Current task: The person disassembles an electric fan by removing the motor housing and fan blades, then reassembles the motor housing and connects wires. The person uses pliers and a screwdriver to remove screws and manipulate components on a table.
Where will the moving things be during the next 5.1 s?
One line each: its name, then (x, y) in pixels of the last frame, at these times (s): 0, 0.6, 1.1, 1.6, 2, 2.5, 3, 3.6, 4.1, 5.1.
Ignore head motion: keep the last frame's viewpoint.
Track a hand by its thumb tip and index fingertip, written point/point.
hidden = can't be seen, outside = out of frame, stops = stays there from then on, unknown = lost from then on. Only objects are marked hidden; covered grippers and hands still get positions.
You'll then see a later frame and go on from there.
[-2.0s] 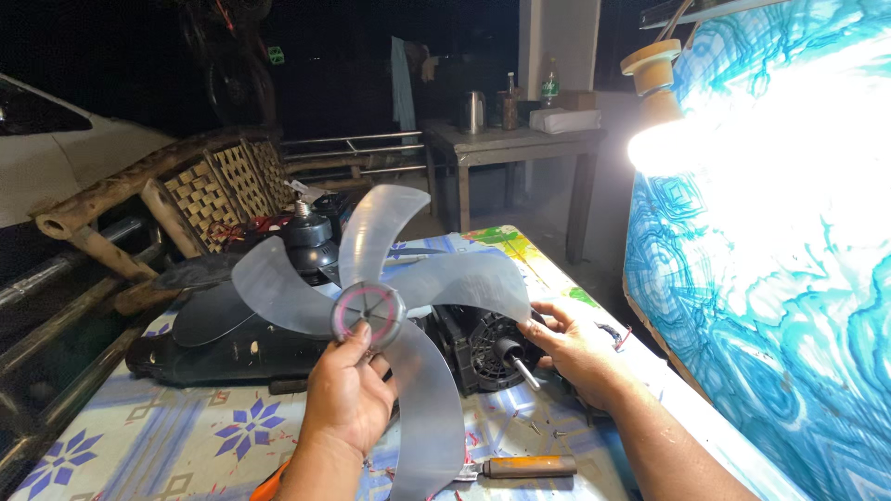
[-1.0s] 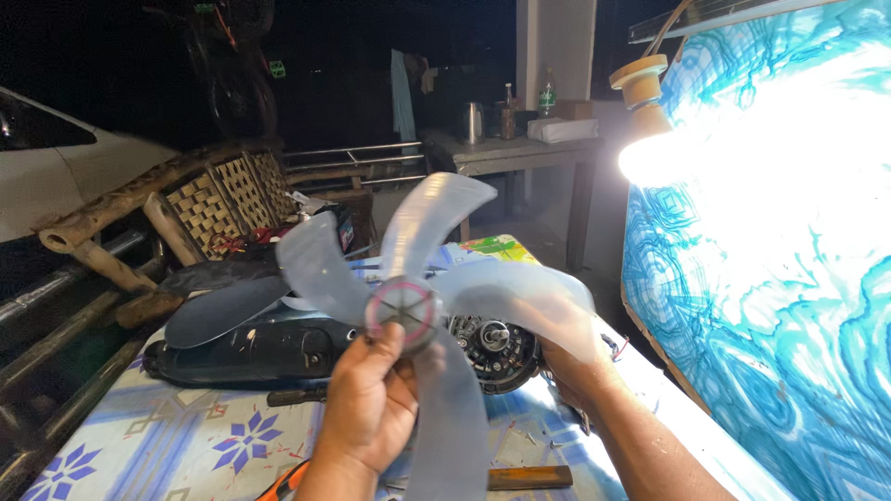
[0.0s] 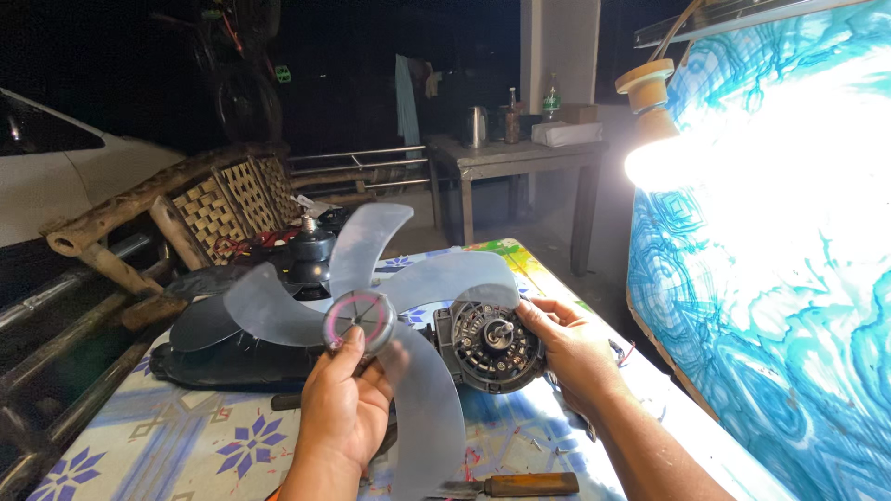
translucent plastic fan blade with pink-ringed hub: (358, 323) (365, 325) (365, 327) (365, 328) (358, 332) (350, 321) (306, 304) (445, 297) (455, 299) (345, 335)
black fan motor housing with shaft: (493, 341) (494, 343) (492, 345) (494, 345) (491, 343) (493, 337) (494, 326) (511, 312) (518, 316) (480, 344)
left hand: (351, 331)/(366, 323) (360, 331)/(366, 344) (362, 334)/(372, 339) (363, 337)/(367, 338) (356, 337)/(360, 333) (350, 334)/(349, 326) (316, 319)/(317, 303) (437, 319)/(441, 291) (445, 322)/(454, 296) (345, 346)/(351, 354)
right hand: (526, 307)/(516, 307) (522, 310)/(514, 305) (522, 312)/(514, 308) (526, 315)/(519, 308) (521, 395)/(529, 295) (493, 404)/(524, 278) (498, 393)/(527, 277) (496, 369)/(531, 291) (497, 375)/(531, 285) (484, 404)/(514, 295)

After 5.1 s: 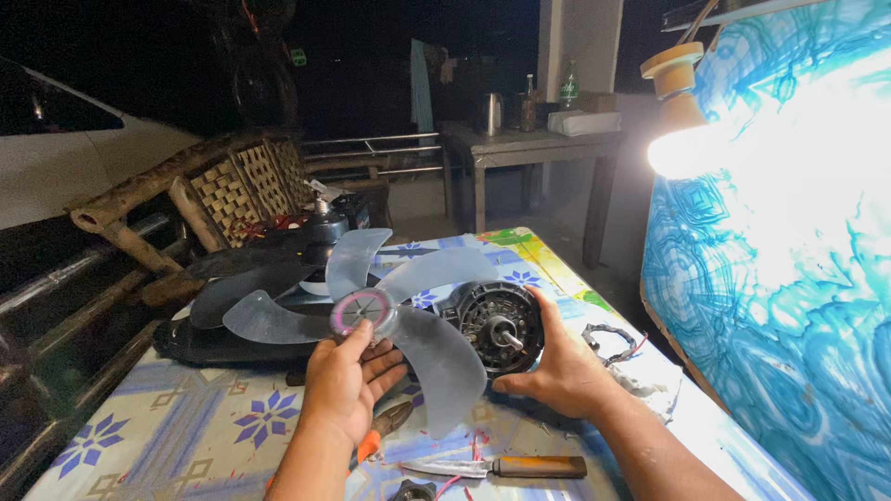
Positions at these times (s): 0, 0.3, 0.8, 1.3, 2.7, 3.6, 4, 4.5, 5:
translucent plastic fan blade with pink-ringed hub: (362, 315) (386, 319) (384, 321) (377, 387) (403, 405) (403, 411) (397, 405) stops
black fan motor housing with shaft: (494, 327) (499, 330) (500, 324) (500, 331) (531, 317) (536, 326) stops
left hand: (362, 325)/(367, 333) (387, 330)/(390, 342) (384, 323)/(347, 336) (447, 308)/(413, 266) (532, 347)/(497, 304) (509, 367)/(506, 294) (481, 339)/(488, 272) (500, 359)/(509, 321) (515, 354)/(515, 323)
right hand: (497, 386)/(530, 280) (514, 368)/(530, 283) (546, 340)/(537, 298) (557, 323)/(562, 299) (568, 328)/(576, 323) (580, 319)/(581, 312) (565, 333)/(579, 309) (563, 335)/(578, 307) (580, 326)/(590, 319)

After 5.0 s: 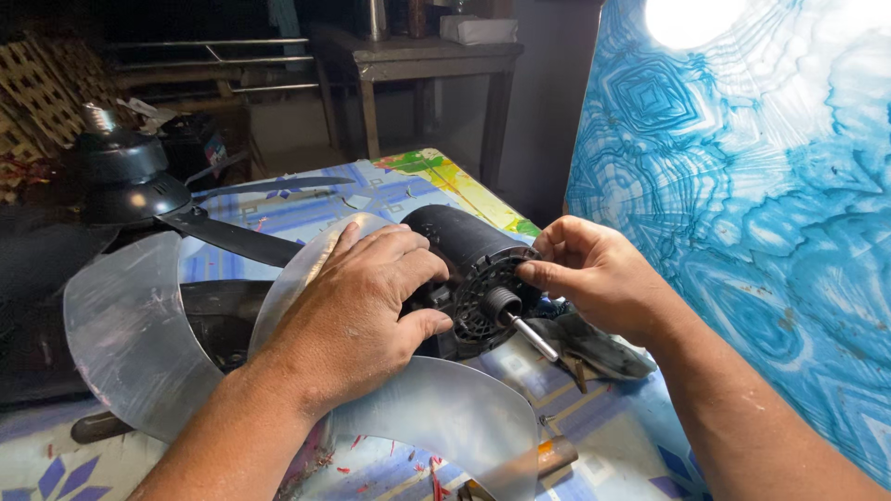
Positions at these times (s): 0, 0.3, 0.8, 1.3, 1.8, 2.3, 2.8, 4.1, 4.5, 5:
translucent plastic fan blade with pink-ringed hub: (271, 443) (280, 433) (297, 427) (297, 429) (293, 435) (268, 446) (266, 430) (173, 462) (192, 447) (196, 442)
black fan motor housing with shaft: (471, 276) (486, 274) (491, 274) (491, 277) (487, 274) (485, 268) (484, 270) (473, 272) (466, 276) (477, 266)
left hand: (448, 327)/(443, 280) (462, 327)/(458, 279) (465, 340)/(458, 277) (436, 315)/(445, 284) (452, 320)/(455, 289) (457, 352)/(455, 337) (459, 381)/(451, 335) (473, 389)/(467, 373) (425, 472)/(433, 453) (423, 408)/(410, 379)
right hand: (523, 271)/(532, 259) (543, 265)/(552, 259) (540, 250)/(553, 259) (536, 250)/(550, 258) (523, 289)/(525, 239) (504, 289)/(516, 230) (501, 311)/(506, 215) (511, 304)/(525, 239) (485, 326)/(507, 211) (460, 428)/(427, 273)

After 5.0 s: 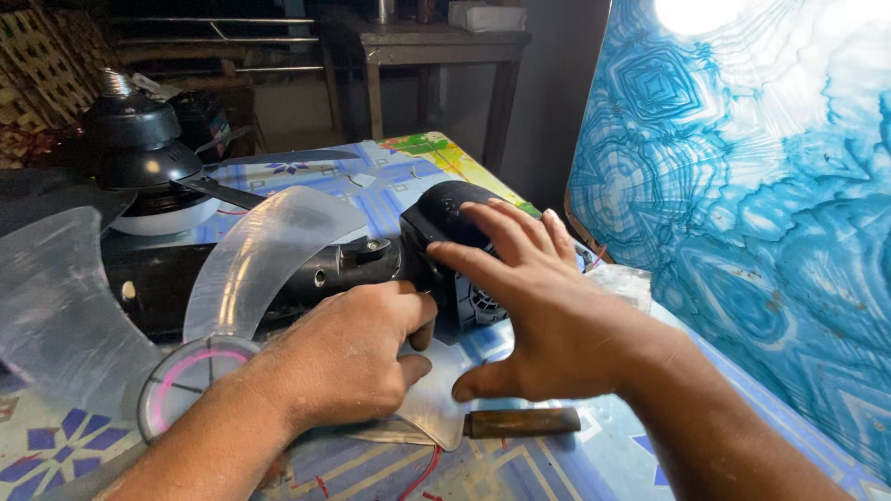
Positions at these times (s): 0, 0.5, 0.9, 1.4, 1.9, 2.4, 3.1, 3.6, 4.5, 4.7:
translucent plastic fan blade with pink-ringed hub: (206, 397) (209, 396) (208, 401) (198, 407) (216, 401) (142, 439) (121, 448) (158, 364) stops
black fan motor housing with shaft: (459, 244) (459, 244) (459, 244) (459, 244) (459, 244) (459, 244) (459, 244) (459, 244) (496, 248) (497, 245)
knife with wooden handle: (464, 426) (485, 432) (498, 435) (476, 426) (477, 420) (477, 420) (484, 415) (478, 405) stops
short red wire: (423, 473) (423, 473) (423, 473) (423, 473) (423, 473) (423, 473) (452, 418) (461, 257) (447, 177) (456, 184)
left hand: (425, 377)/(413, 349) (426, 407)/(413, 349) (422, 487)/(407, 404) (398, 479)/(422, 394) (406, 408)/(446, 377) (406, 390)/(413, 391) (407, 421)/(422, 417) (423, 281)/(436, 267) (448, 173)/(451, 174) (458, 192)/(457, 189)
right hand: (461, 396)/(432, 245) (440, 497)/(387, 267) (467, 461)/(407, 268) (452, 406)/(417, 261) (451, 351)/(428, 254) (469, 329)/(430, 260) (472, 309)/(445, 251) (509, 282)/(538, 162) (548, 239)/(540, 197) (538, 243)/(526, 203)

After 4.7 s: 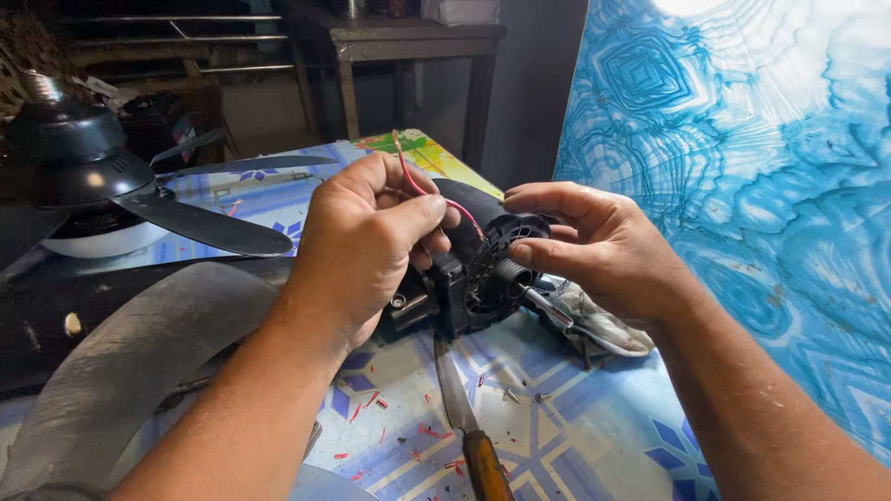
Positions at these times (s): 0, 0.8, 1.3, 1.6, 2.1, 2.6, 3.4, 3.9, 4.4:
short red wire: (432, 195) (447, 205) (465, 209) (478, 211) (479, 201) (480, 208) (476, 205) (476, 210) (484, 212)
left hand: (436, 200)/(435, 197) (459, 211)/(456, 212) (461, 209)/(461, 219) (460, 218)/(462, 223) (455, 210)/(454, 220) (453, 221)/(450, 227) (437, 215)/(435, 228) (435, 222)/(437, 241) (459, 228)/(450, 238)
right hand: (523, 250)/(509, 208) (503, 242)/(494, 218) (502, 232)/(497, 225) (517, 213)/(511, 213) (513, 215)/(507, 204) (515, 216)/(504, 206) (522, 209)/(513, 205) stops

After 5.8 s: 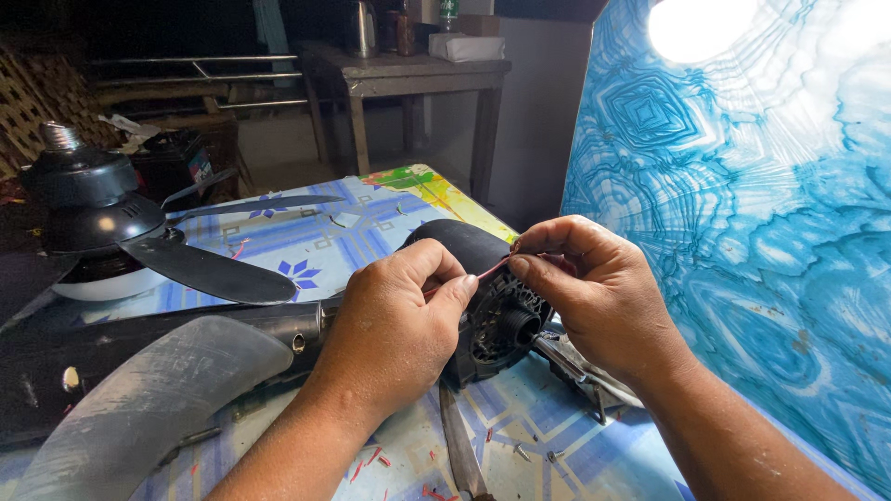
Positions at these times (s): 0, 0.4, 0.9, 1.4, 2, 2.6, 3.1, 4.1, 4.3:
short red wire: (493, 270) (491, 270) (490, 271) (490, 269) (489, 268) (489, 270) (472, 271) (490, 279) (494, 279)
left hand: (472, 279)/(460, 295) (470, 278)/(458, 295) (471, 278)/(462, 294) (462, 271)/(457, 281) (464, 271)/(459, 277) (462, 272)/(456, 295) (466, 280)/(462, 269) (479, 290)/(479, 291) (479, 297)/(481, 294)
right hand: (518, 266)/(518, 250) (517, 267)/(519, 250) (515, 271)/(516, 255) (519, 260)/(513, 256) (523, 256)/(514, 251) (526, 252)/(516, 251) (532, 249)/(519, 251) (512, 274)/(499, 264) (511, 275)/(493, 270)

